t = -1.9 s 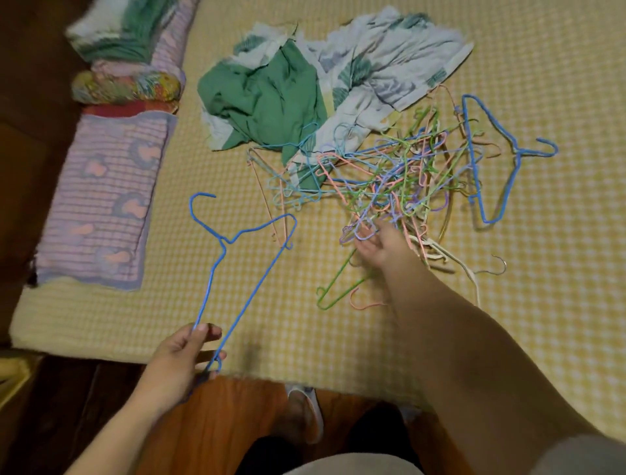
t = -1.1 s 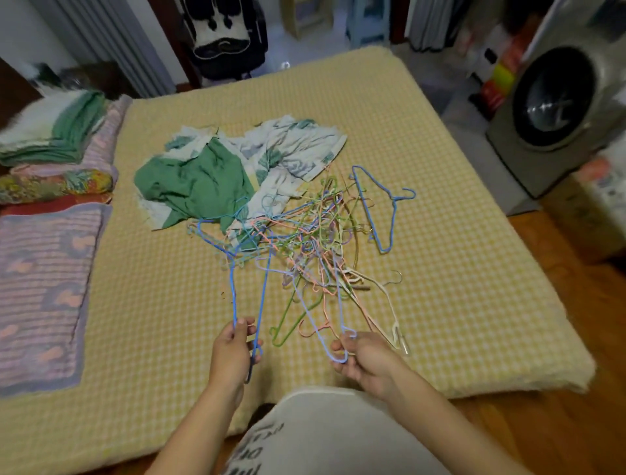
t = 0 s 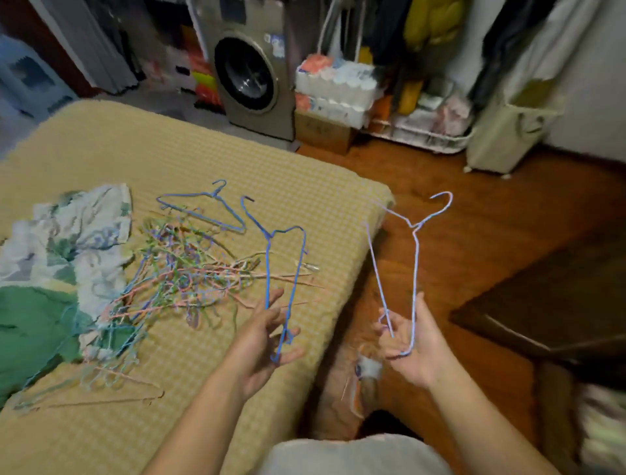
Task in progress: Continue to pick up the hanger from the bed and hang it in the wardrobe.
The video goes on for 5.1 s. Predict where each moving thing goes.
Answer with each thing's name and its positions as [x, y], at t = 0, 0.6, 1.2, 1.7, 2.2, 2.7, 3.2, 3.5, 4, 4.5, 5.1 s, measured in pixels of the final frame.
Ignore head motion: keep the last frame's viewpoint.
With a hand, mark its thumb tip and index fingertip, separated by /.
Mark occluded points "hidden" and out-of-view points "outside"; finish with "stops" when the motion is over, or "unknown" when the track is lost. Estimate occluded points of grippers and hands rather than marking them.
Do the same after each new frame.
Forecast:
blue wire hanger: [284, 271] outside hidden hidden hidden hidden hidden hidden hidden hidden hidden
lavender wire hanger: [397, 271] outside hidden hidden hidden hidden hidden hidden hidden hidden hidden
left hand: [281, 309]/[286, 289] outside unknown
right hand: [417, 292]/[384, 314] outside unknown

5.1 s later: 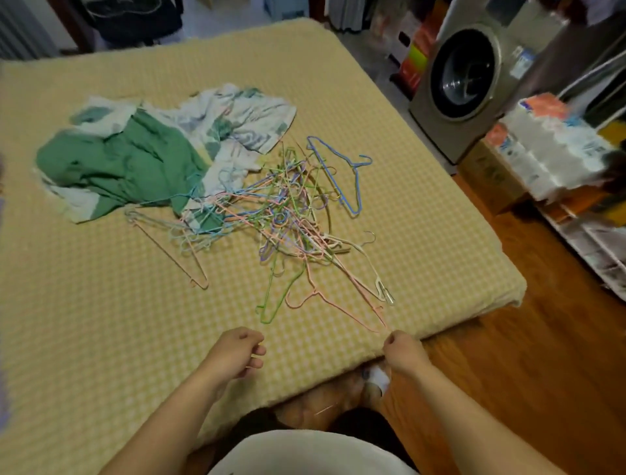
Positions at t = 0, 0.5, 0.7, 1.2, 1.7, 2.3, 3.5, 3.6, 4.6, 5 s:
pink wire hanger: [337, 287] [337, 287] [333, 281] [381, 271] [283, 237] [197, 312] [206, 225] [223, 226] [344, 286] outside
pink wire hanger: [266, 220] [266, 220] [266, 220] [266, 220] [266, 220] [277, 226] [335, 172] [335, 230] [346, 291] outside
left hand: [257, 337]/[264, 341] [309, 339]/[317, 340] [318, 347]/[326, 350] [328, 340]/[335, 340] [314, 285]/[319, 277] [220, 342]/[227, 330] [216, 239]/[231, 244] [236, 234]/[248, 245] [357, 316]/[351, 338] outside
right hand: [389, 344]/[387, 350] [374, 308]/[376, 309] [374, 308]/[373, 306] [420, 305]/[423, 316] [318, 288]/[316, 301] [322, 257]/[317, 254] [468, 170]/[458, 163] [464, 175]/[454, 175] [370, 313]/[359, 316] outside

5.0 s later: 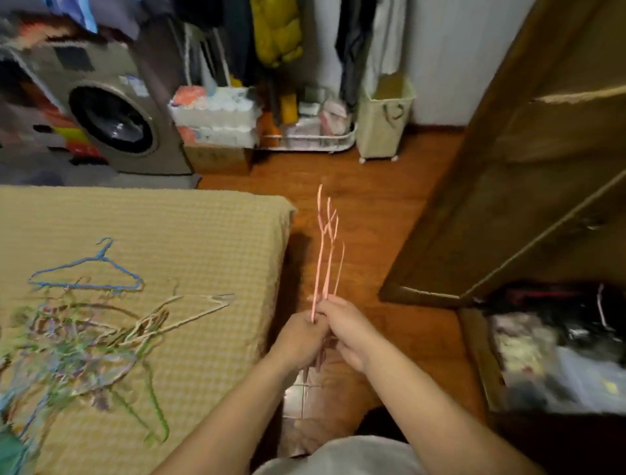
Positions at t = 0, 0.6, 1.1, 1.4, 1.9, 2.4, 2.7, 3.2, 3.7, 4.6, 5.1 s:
pink wire hanger: [321, 264] outside outside outside outside outside outside outside outside hidden hidden
pink wire hanger: [334, 262] outside outside outside outside hidden hidden hidden outside hidden hidden
left hand: [329, 320]/[334, 337] [621, 310]/outside outside outside outside outside outside outside outside [400, 178]/[413, 173] outside/[69, 461]
right hand: [319, 309]/[307, 302] outside outside outside outside outside outside outside outside [452, 144]/[442, 154] [110, 371]/[121, 377]

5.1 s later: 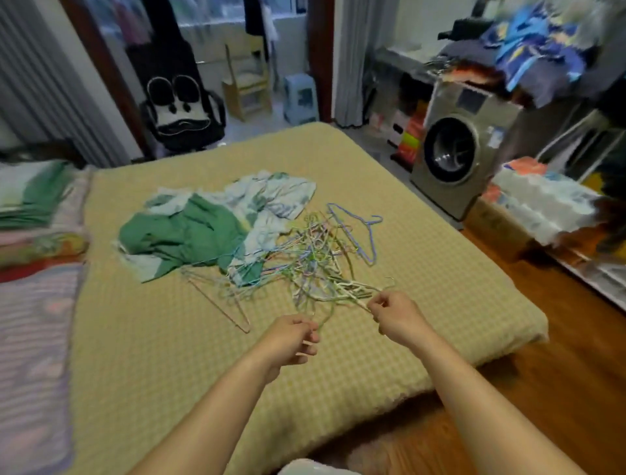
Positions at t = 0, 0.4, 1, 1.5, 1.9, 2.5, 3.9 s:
pale pink wire hanger: [221, 299] [221, 299] [224, 291] [210, 282] [175, 382] [158, 397] [287, 292]
light blue wire hanger: hidden [224, 261] [224, 261] [224, 261] [224, 261] [217, 303] [307, 250]
left hand: [312, 329]/[321, 328] [268, 340]/[275, 342] [250, 316]/[227, 325] [231, 338]/[219, 334] [193, 433]/[180, 442] [183, 451]/[174, 460] [207, 339]/[217, 335]
right hand: [370, 308]/[370, 318] [314, 294]/[317, 301] [296, 308]/[296, 313] [284, 324]/[281, 328] [285, 340]/[282, 345] [266, 316]/[269, 317] [357, 271]/[346, 280]

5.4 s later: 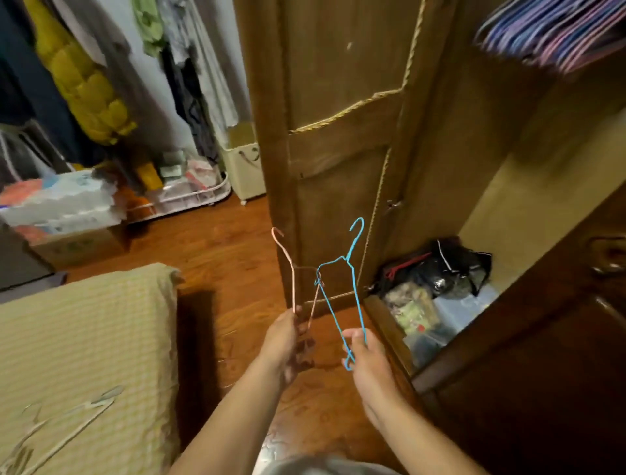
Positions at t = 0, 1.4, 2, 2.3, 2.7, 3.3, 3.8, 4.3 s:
pale pink wire hanger: [303, 292] outside outside [621, 13] [609, 27] [609, 27] [609, 27] hidden
light blue wire hanger: [342, 297] outside outside outside outside outside [583, 1] hidden
left hand: [303, 312]/[314, 315] [591, 12]/[608, 13] [617, 19]/outside [568, 37]/[587, 22] [505, 31]/[517, 28] [465, 44]/[476, 40] [364, 113]/[371, 114] [117, 341]/[127, 328]
right hand: [354, 333]/[339, 337] outside/[625, 53] outside outside outside [580, 33]/outside [381, 109]/[376, 116] [152, 289]/[162, 299]

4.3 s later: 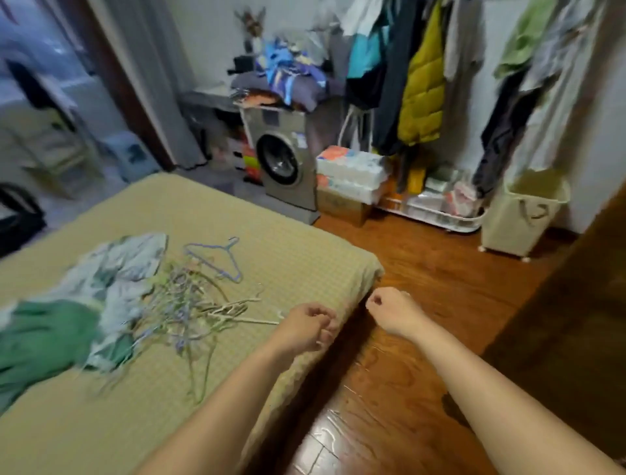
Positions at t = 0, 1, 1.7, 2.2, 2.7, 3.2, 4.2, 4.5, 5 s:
thick blue hanger: [216, 260] [216, 260] [208, 247] [113, 316] [94, 346] [94, 323] [232, 261] [304, 267] outside
light green wire hanger: hidden hidden [182, 276] [182, 276] [174, 280] [180, 247] [287, 243] [367, 291] outside
left hand: [325, 322]/[336, 318] [169, 337]/[175, 338] [186, 318]/[191, 314] [150, 326]/[142, 327] [128, 357]/[118, 361] [131, 339]/[130, 334] [216, 273]/[225, 273] [270, 290]/[286, 288] [570, 452]/[606, 469]
right hand: [370, 301]/[370, 315] [238, 290]/[240, 297] [226, 260]/[223, 260] [162, 318]/[163, 325] [177, 301]/[182, 294] [201, 258]/[199, 260] [291, 272]/[281, 270] [373, 328]/[362, 322] outside

